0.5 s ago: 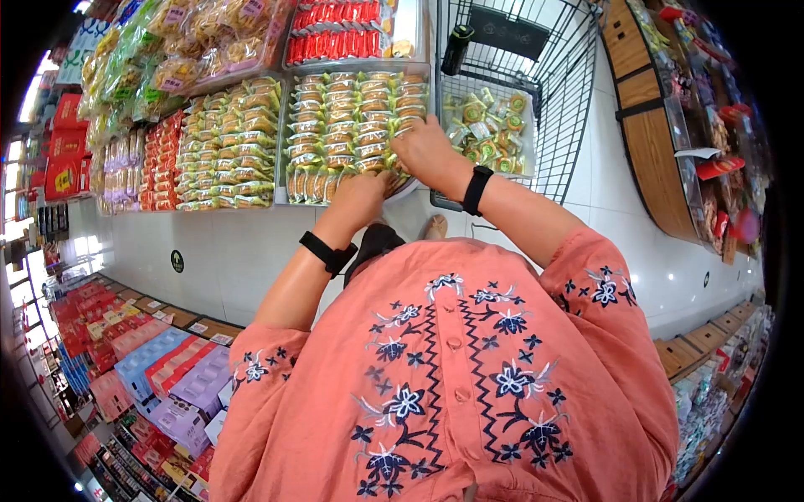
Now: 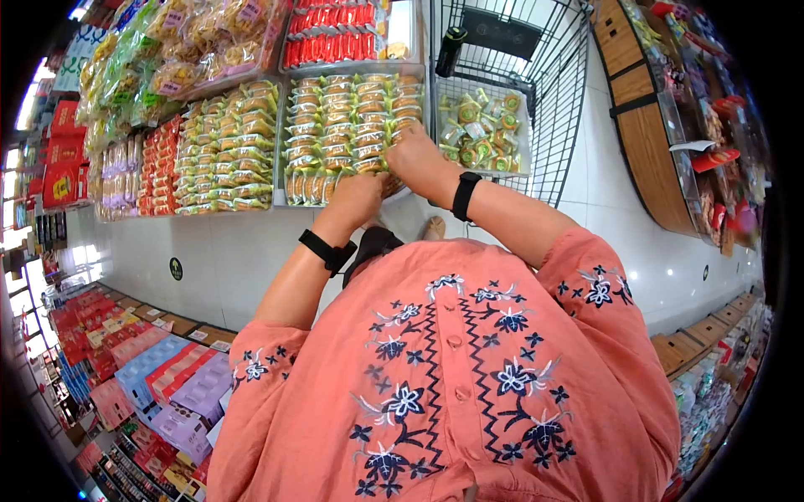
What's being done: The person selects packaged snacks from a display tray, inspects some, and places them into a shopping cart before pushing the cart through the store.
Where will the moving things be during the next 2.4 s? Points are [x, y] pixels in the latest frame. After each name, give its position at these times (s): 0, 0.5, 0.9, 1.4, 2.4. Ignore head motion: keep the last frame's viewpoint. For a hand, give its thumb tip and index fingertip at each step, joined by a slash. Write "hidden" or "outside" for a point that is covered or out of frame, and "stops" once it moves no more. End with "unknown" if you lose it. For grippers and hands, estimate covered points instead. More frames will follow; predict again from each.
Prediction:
green-edged wrapped pastry: [389, 179] [393, 171] [396, 173] [404, 165] [397, 178]
left hand: [376, 191]/[385, 178] [380, 177]/[384, 167] [385, 174]/[386, 167] [398, 175]/[398, 151] [385, 178]/[378, 169]
right hand: [401, 162]/[400, 163] [409, 169]/[410, 165] [408, 169]/[408, 166] [415, 165]/[415, 159] [447, 175]/[444, 170]

